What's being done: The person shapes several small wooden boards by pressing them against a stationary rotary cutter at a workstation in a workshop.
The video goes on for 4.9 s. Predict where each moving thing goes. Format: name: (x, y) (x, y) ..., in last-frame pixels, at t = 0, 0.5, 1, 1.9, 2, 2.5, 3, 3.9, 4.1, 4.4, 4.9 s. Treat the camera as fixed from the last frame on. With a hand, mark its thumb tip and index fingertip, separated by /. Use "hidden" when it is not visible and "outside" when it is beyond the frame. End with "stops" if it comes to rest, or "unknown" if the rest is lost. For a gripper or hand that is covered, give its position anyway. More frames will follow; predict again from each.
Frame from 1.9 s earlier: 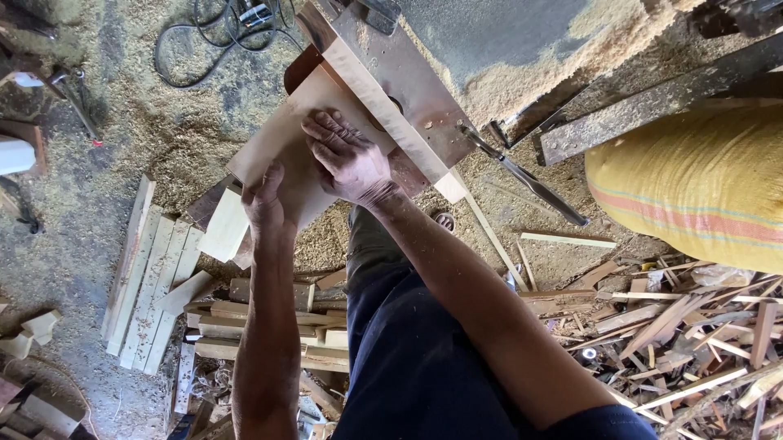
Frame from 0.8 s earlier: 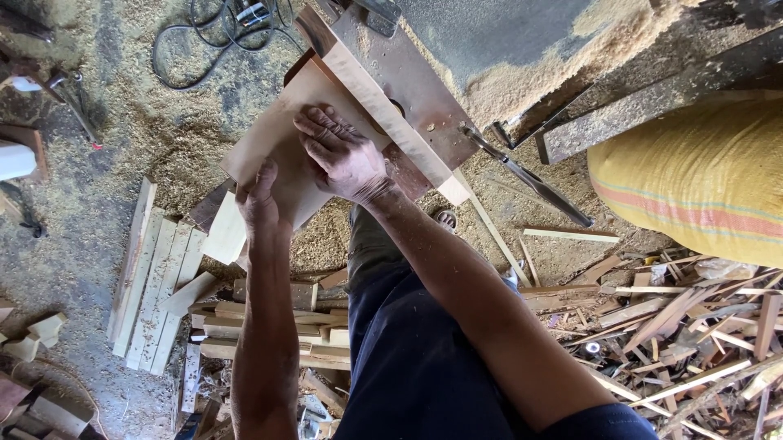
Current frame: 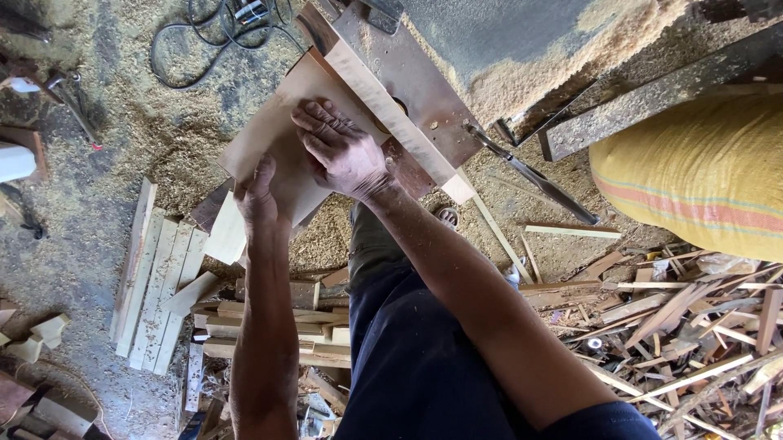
wide pinkish-tan wooden board: (305, 133) (296, 132) (221, 193) (355, 391) (360, 404) (390, 264) (393, 229) (383, 216) (379, 214) (373, 209) (358, 195)
left hand: (267, 156)/(256, 155) (260, 152)/(250, 152) (186, 213)/(206, 212) (294, 357)/(292, 316) (292, 361)/(296, 326) (343, 282)/(336, 270) (350, 229)/(339, 222) (340, 222)/(328, 215) (335, 220)/(323, 213) (328, 215)/(316, 209) (311, 201)/(302, 199)
right hand: (307, 143)/(293, 129) (298, 134)/(287, 123) (250, 245)/(254, 237) outside/(382, 410) outside/(383, 426) (422, 294)/(421, 288) (386, 251)/(381, 228) (375, 234)/(365, 211) (373, 233)/(364, 210) (370, 229)/(360, 208) (355, 213)/(343, 193)

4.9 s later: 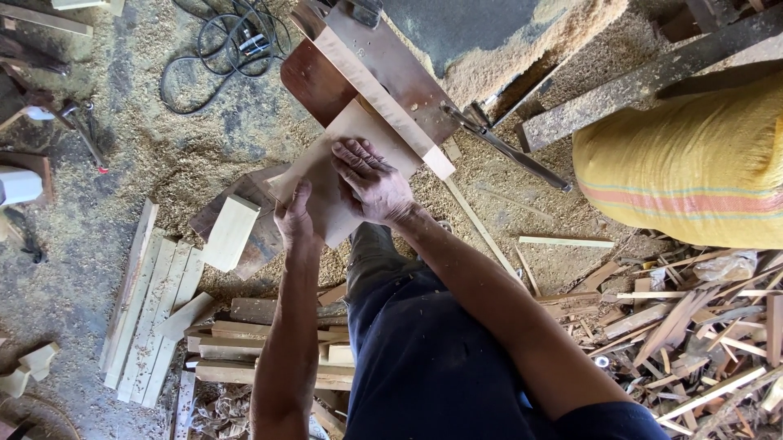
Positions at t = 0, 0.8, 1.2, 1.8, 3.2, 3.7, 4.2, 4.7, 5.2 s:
wide pinkish-tan wooden board: (345, 171) (333, 157) (327, 150) (320, 141) (232, 167) (345, 285) (371, 257) (384, 209) (377, 201)
left hand: (302, 181)/(294, 182) (290, 170)/(281, 169) (283, 167)/(273, 165) (276, 158)/(266, 157) (189, 192)/(218, 180) (305, 321)/(276, 282) (357, 274)/(335, 259) (365, 230)/(347, 222) (354, 221)/(339, 219)
right hand: (342, 183)/(329, 160) (329, 170)/(316, 144) (323, 164)/(310, 139) (313, 154)/(299, 128) (280, 206)/(290, 216) (362, 277)/(364, 263) (373, 251)/(369, 226) (373, 224)/(378, 191) (371, 214)/(370, 185)

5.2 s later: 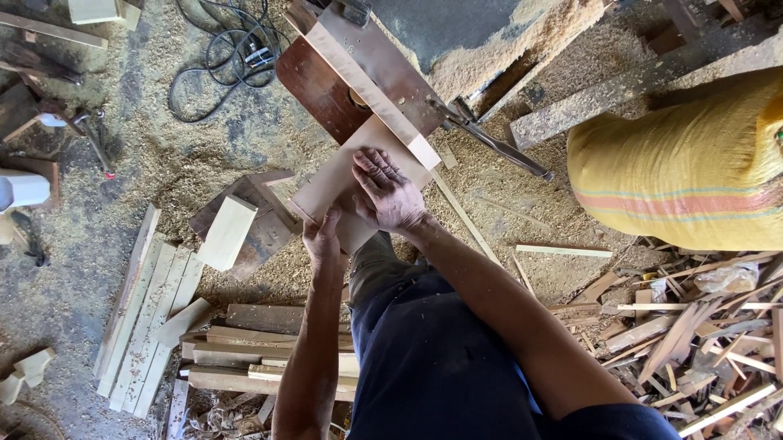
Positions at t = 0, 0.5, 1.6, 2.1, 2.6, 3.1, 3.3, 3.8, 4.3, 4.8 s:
wide pinkish-tan wooden board: (361, 183) (352, 174) (342, 167) (340, 164) (337, 157) (334, 152) (331, 150) (328, 146) (322, 140) (318, 134)
left hand: (338, 202)/(324, 202) (330, 191)/(316, 190) (321, 185)/(307, 185) (319, 180)/(304, 181) (314, 179)/(300, 179) (308, 176)/(296, 177) (308, 173)/(296, 173) (303, 170)/(291, 170) (299, 163)/(287, 166) (295, 155)/(284, 158)
right hand: (354, 196)/(353, 167) (350, 184)/(345, 158) (340, 173)/(337, 153) (336, 167)/(335, 153) (333, 164)/(332, 148) (331, 159)/(327, 142) (330, 158)/(326, 141) (325, 154)/(322, 137) (320, 147)/(317, 131) (316, 143)/(312, 127)

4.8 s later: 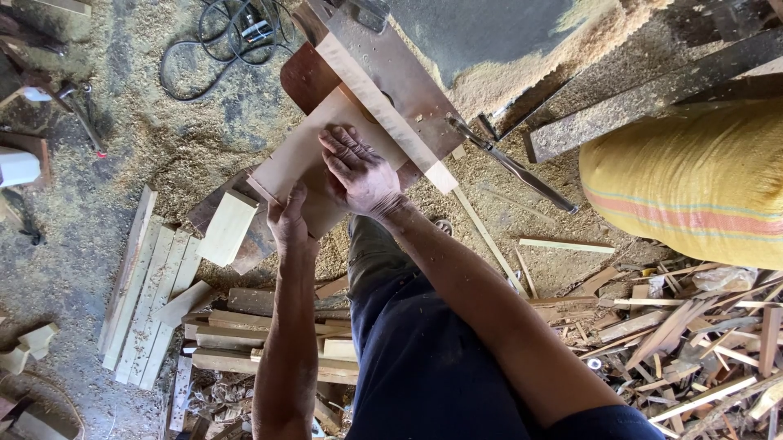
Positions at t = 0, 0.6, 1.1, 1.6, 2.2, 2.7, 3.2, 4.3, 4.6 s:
wide pinkish-tan wooden board: (328, 159) (323, 153) (317, 147) (313, 143) (307, 136) (302, 131) (299, 128) (291, 119) (265, 104)
left hand: (303, 181)/(290, 182) (294, 179)/(283, 179) (292, 168)/(282, 168) (287, 164)/(276, 162) (282, 157)/(269, 154) (278, 152)/(264, 148) (274, 149)/(263, 145) (265, 143)/(254, 140) (238, 133)/(235, 136)
right hand: (326, 170)/(322, 154) (321, 165)/(316, 147) (318, 159)/(311, 142) (315, 154)/(307, 137) (309, 147)/(300, 129) (304, 142)/(295, 124) (301, 140)/(292, 121) (293, 129)/(281, 108) (260, 108)/(254, 94)

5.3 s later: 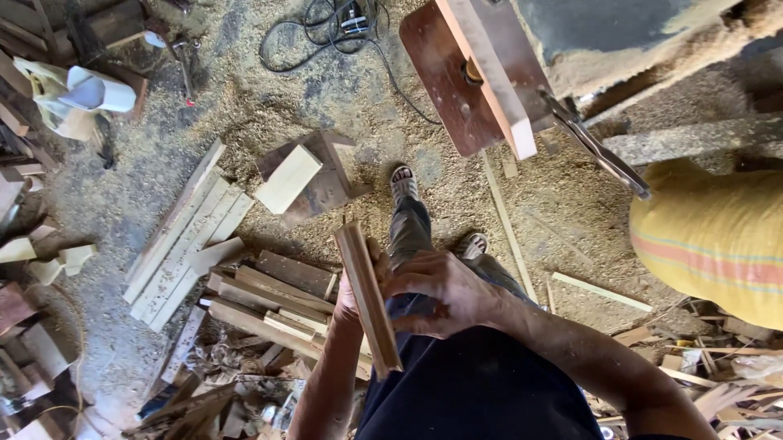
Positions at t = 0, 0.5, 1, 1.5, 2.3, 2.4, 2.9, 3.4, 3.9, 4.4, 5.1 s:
wide pinkish-tan wooden board: (368, 299) (411, 312) (399, 300) (432, 287) (436, 282) (412, 288) (333, 175) (222, 49) outside outside outside
left hand: (347, 260)/(375, 256) (360, 275)/(387, 251) (339, 265)/(360, 233) (405, 287)/(447, 282) (404, 277)/(439, 264) (370, 276)/(393, 244) (289, 173)/(287, 146) (123, 79)/(169, 62) (233, 27)/(211, 5) outside (271, 25)/outside
right hand: (389, 331)/(378, 302) (455, 434)/(458, 370) (463, 410)/(463, 370) (449, 368)/(462, 332) (496, 345)/(475, 314) (501, 340)/(480, 337) (409, 171)/(423, 207) outside outside outside outside

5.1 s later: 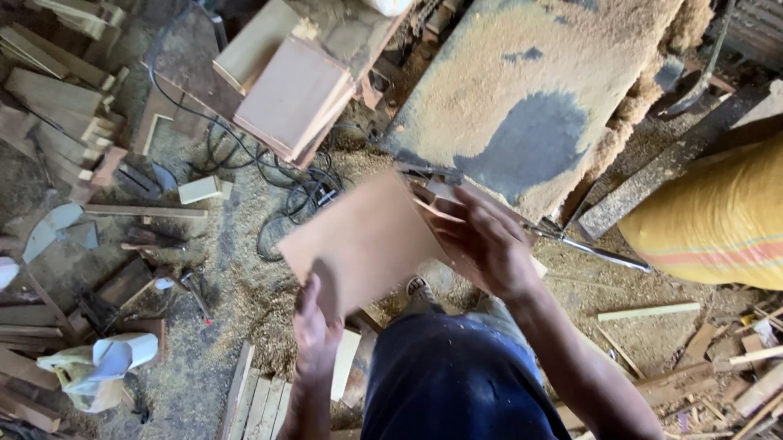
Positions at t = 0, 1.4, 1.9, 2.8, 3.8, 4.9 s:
narrow pale yellow wooden board: (345, 363) (330, 352) (393, 371) outside (562, 392) (503, 294)
left hand: (326, 288)/(298, 272) (358, 355)/(323, 342) (410, 375)/(386, 353) outside outside/(532, 407) (490, 332)/(470, 305)
right hand: (475, 210)/(450, 187) (439, 372)/(425, 363) (475, 391)/(459, 363) (617, 408)/(599, 388) (578, 378)/(558, 362) (477, 309)/(470, 298)

